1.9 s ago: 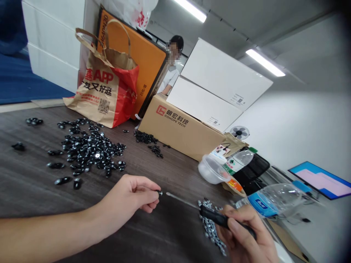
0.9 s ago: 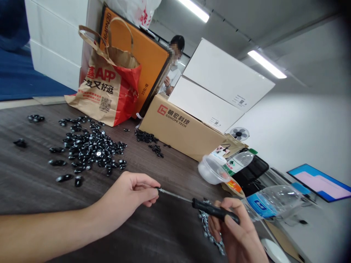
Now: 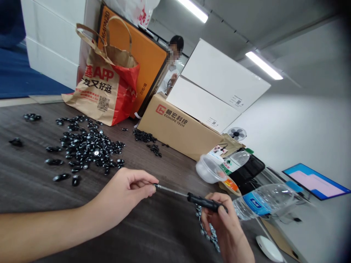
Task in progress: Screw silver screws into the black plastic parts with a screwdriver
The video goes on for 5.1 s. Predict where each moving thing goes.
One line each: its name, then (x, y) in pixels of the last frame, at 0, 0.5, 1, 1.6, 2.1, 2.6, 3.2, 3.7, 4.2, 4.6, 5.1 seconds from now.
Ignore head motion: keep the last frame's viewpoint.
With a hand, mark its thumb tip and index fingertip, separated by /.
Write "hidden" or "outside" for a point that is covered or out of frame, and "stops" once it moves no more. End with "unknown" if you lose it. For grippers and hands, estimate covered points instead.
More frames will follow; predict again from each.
black-handled screwdriver: (194, 199) (192, 200) (191, 200) (190, 200) (190, 199) (190, 199) (189, 199) (189, 199) (190, 202) (165, 233) (158, 231)
small black plastic part: (152, 185) (153, 184) (152, 184) (153, 185) (153, 185) (153, 186) (152, 185) (152, 185) (152, 187) (151, 183) (156, 198)
right hand: (219, 199)/(211, 207) (220, 199)/(212, 213) (216, 198)/(211, 214) (214, 198)/(210, 214) (215, 200)/(209, 208) (218, 202)/(211, 209) (215, 202)/(209, 211) (217, 202)/(208, 209) (215, 199)/(213, 220) (194, 202)/(205, 228) (198, 202)/(198, 205)

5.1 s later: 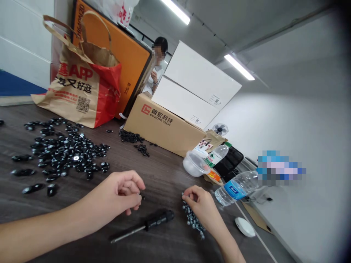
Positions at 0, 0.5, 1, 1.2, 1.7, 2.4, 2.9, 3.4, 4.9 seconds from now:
black-handled screwdriver: (144, 226) (144, 226) (144, 226) (144, 226) (144, 226) (144, 226) (144, 226) (166, 216) (174, 193)
small black plastic part: (141, 196) (147, 209) (151, 218) (152, 221) (153, 224) (151, 227) (149, 210) (141, 189) (138, 185)
silver screw: hidden (170, 212) (156, 229) (157, 225) (155, 226) (153, 229) (152, 211) (143, 189) (141, 185)
left hand: (143, 199)/(142, 195) (151, 208)/(154, 205) (152, 220)/(155, 218) (153, 223)/(157, 223) (153, 226)/(158, 232) (151, 224)/(152, 252) (149, 211)/(155, 205) (144, 192)/(145, 190) (141, 190)/(143, 187)
right hand: (184, 195)/(184, 197) (170, 205)/(175, 209) (155, 231)/(158, 229) (154, 234)/(157, 231) (152, 236)/(156, 230) (150, 231)/(153, 229) (160, 222)/(161, 213) (180, 208)/(179, 208) (198, 196)/(194, 193)

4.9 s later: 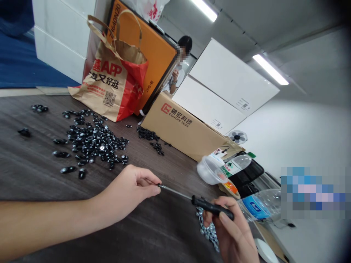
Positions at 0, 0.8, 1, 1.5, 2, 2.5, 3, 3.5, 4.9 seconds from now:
black-handled screwdriver: (197, 201) (196, 200) (195, 198) (196, 199) (194, 197) stops
small black plastic part: (158, 185) (159, 184) (157, 182) (158, 184) (158, 179) stops
silver screw: (161, 186) (162, 184) (161, 183) (162, 185) (160, 179) stops
left hand: (161, 190)/(163, 188) (161, 187)/(163, 185) (161, 186)/(163, 185) (161, 187)/(164, 186) (161, 183)/(163, 182) (160, 181)/(163, 180) stops
right hand: (222, 208)/(216, 204) (223, 200)/(214, 213) (221, 200)/(213, 208) (222, 200)/(212, 211) (220, 201)/(211, 207) (218, 200)/(210, 214) (214, 201)/(208, 205) (215, 201)/(207, 211) (216, 202)/(208, 206)

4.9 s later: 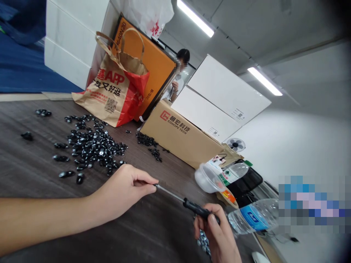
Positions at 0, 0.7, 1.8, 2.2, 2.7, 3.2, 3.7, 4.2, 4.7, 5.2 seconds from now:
right hand: (212, 210)/(204, 215) (209, 210)/(202, 212) (210, 210)/(203, 218) (211, 209)/(204, 217) (209, 208)/(201, 231) (209, 211)/(201, 217) (210, 208)/(202, 228) (209, 211)/(203, 220) (210, 209)/(202, 227) (209, 212)/(202, 220)

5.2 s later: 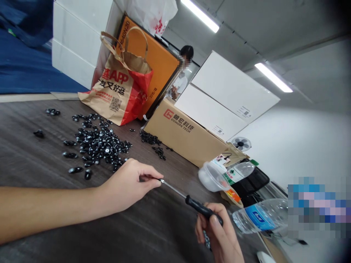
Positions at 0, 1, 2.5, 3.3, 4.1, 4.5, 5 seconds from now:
black-handled screwdriver: (193, 202) (160, 221) (173, 233) (173, 233) (173, 233) (173, 233) hidden
small black plastic part: hidden hidden (159, 205) (163, 196) (164, 210) (163, 224) (165, 233)
silver screw: hidden hidden hidden hidden hidden (179, 232) (178, 244)
left hand: (160, 182)/(166, 180) (146, 183)/(146, 185) (165, 209)/(165, 200) (169, 200)/(161, 195) (167, 223)/(165, 209) (164, 242)/(165, 223) (160, 252)/(165, 228)
right hand: (214, 210)/(206, 217) (177, 222)/(177, 221) (215, 201)/(210, 201) (217, 215)/(217, 218) (194, 218)/(193, 221) (175, 235)/(172, 229) (177, 254)/(177, 247)

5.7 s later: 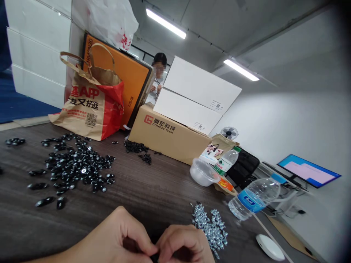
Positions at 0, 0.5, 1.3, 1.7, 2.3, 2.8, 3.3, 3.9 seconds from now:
black-handled screwdriver: hidden hidden (189, 203) (185, 207) (184, 201) stops
small black plastic part: (154, 257) (157, 251) (142, 194) stops
silver screw: (159, 254) (162, 253) (145, 194) stops
left hand: outside (159, 262)/(158, 246) (147, 193)/(148, 197) (148, 195)/(148, 198) (146, 198)/(148, 200) stops
right hand: outside/(159, 259) outside/(164, 247) (203, 207)/(201, 204) (199, 208)/(197, 206) (205, 203)/(200, 200) (206, 195)/(198, 207) (200, 196)/(196, 198) (206, 196)/(199, 202)

